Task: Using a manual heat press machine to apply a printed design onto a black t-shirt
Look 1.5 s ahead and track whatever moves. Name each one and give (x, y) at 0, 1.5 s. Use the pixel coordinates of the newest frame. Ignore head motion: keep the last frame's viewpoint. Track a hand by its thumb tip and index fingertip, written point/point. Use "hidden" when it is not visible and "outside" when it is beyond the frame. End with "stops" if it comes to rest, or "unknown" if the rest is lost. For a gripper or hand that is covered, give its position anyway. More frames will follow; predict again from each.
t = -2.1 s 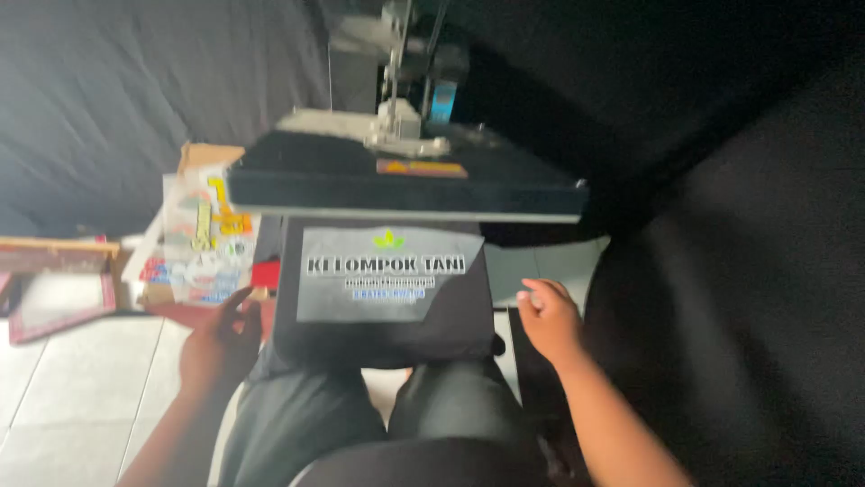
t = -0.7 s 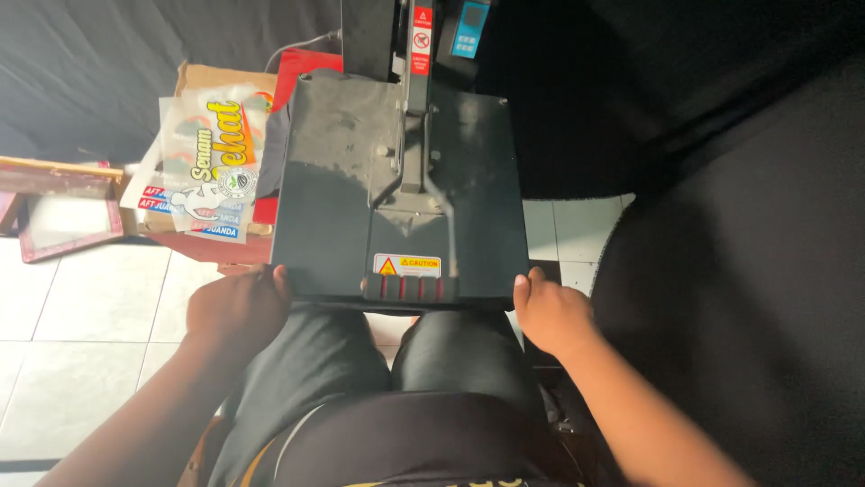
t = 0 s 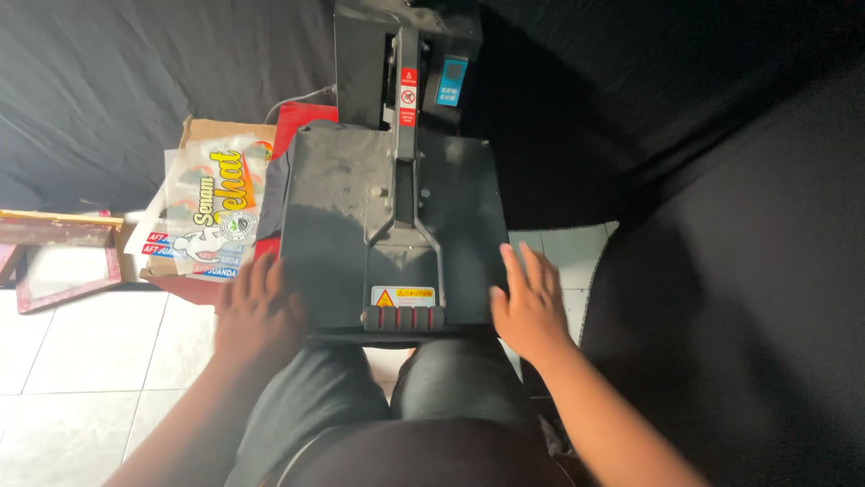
left hand: (293, 303)/(280, 259) (361, 277)/(353, 233)
right hand: (498, 290)/(506, 244) (442, 278)/(438, 239)

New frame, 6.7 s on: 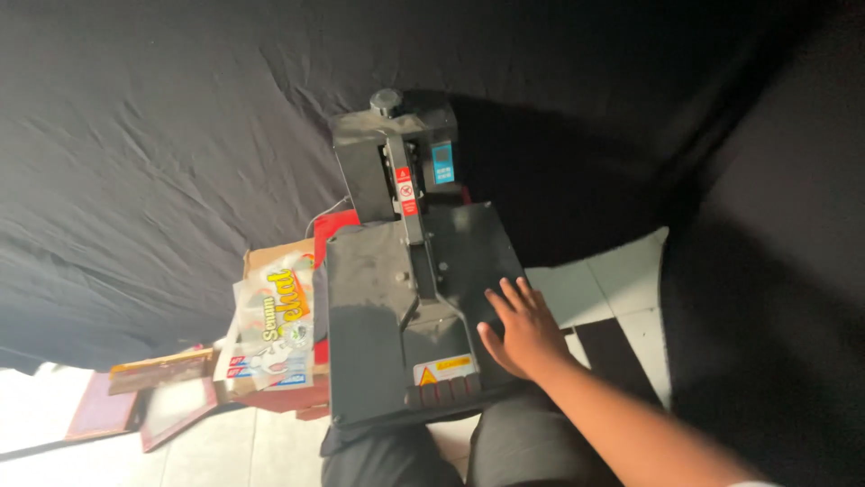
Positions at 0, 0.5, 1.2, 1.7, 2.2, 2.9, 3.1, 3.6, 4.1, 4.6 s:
right hand: (484, 325)/(491, 289) (488, 318)/(495, 284) (485, 311)/(498, 272) (475, 332)/(462, 295) (486, 306)/(507, 270) (479, 330)/(468, 288) (481, 327)/(476, 283) (474, 331)/(458, 294) (471, 365)/(451, 330) (485, 344)/(478, 302)

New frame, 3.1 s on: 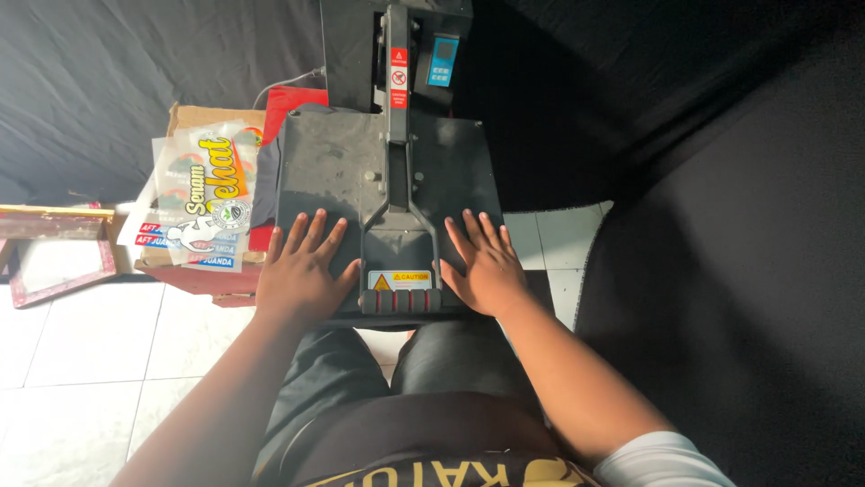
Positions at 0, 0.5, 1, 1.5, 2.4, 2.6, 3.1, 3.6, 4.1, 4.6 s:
left hand: (359, 265)/(341, 224) (356, 273)/(355, 231) (364, 302)/(375, 256) (334, 284)/(320, 243) (298, 300)/(281, 258) (376, 321)/(363, 272) (344, 306)/(326, 261) (355, 268)/(340, 226) (352, 269)/(334, 219) (354, 267)/(341, 223)
right hand: (445, 266)/(449, 222) (439, 268)/(430, 229) (429, 300)/(416, 262) (446, 283)/(446, 242) (496, 282)/(496, 246) (435, 312)/(444, 265) (456, 298)/(460, 255) (443, 272)/(451, 229) stops

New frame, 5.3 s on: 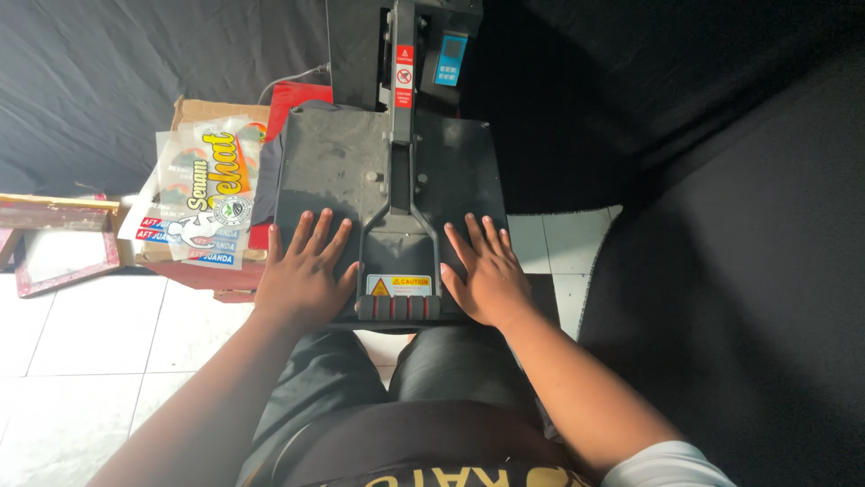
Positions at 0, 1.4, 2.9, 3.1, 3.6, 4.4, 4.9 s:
black heat press upper plate with lever handle: (393, 211) (393, 211) (383, 224) (386, 228) (397, 210) (405, 206) (425, 166)
left hand: (358, 268)/(346, 225) (355, 272)/(336, 210) (287, 302)/(313, 286) (284, 304)/(312, 290) (283, 296)/(292, 291) (277, 293)/(296, 258) (258, 182)/(274, 178)
right hand: (443, 270)/(448, 227) (445, 267)/(460, 215) (427, 306)/(415, 280) (441, 318)/(433, 277) (527, 294)/(523, 299) (544, 284)/(534, 294) (593, 184)/(567, 191)

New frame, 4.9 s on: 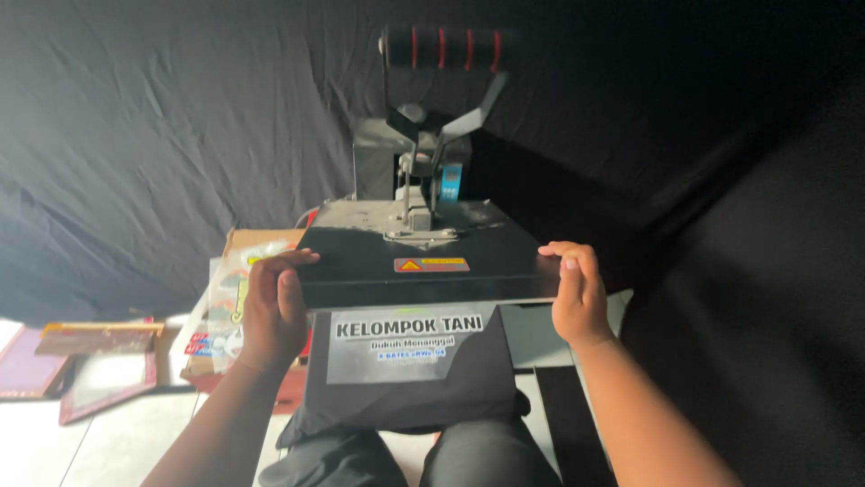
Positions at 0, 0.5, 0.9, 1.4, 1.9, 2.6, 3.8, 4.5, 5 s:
black heat press upper plate with lever handle: (423, 252) (424, 226) (413, 208) (413, 208) (413, 208) (413, 208) (413, 208) (432, 241) (418, 264)
left hand: (288, 273)/(300, 269) (283, 234)/(301, 235) (349, 373)/(333, 339) (345, 389)/(342, 354) (338, 384)/(341, 356) (335, 377)/(337, 350) (308, 362)/(310, 340) (290, 255)/(289, 268) (288, 316)/(279, 321)
right hand: (571, 257)/(550, 264) (576, 219)/(548, 225) (477, 356)/(472, 338) (445, 384)/(433, 350) (450, 387)/(434, 359) (453, 387)/(437, 359) (525, 340)/(525, 329) (578, 238)/(580, 272) (550, 305)/(563, 326)

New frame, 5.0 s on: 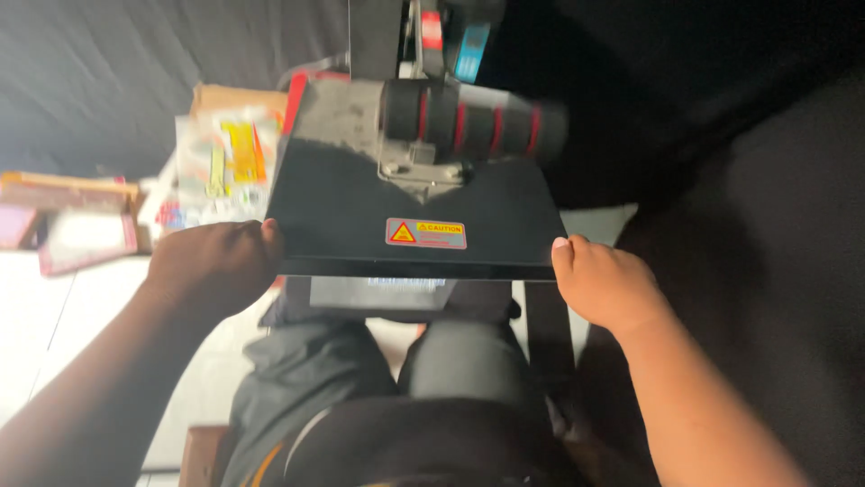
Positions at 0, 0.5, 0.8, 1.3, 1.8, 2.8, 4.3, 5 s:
black heat press upper plate with lever handle: (416, 183) (401, 199) (402, 199) (397, 205) stops
left hand: (261, 234)/(252, 238) (279, 281)/(264, 303) (280, 287)/(268, 300) (353, 255)/(337, 210) (358, 255)/(334, 205) (362, 264)/(340, 199) (363, 265)/(361, 221) (363, 266)/(359, 216)
right hand: (567, 241)/(576, 265) (522, 291)/(541, 295) (523, 293)/(540, 301) (456, 268)/(466, 223) (453, 265)/(466, 216) (452, 267)/(468, 208) (447, 272)/(448, 226) (449, 272)/(451, 221)

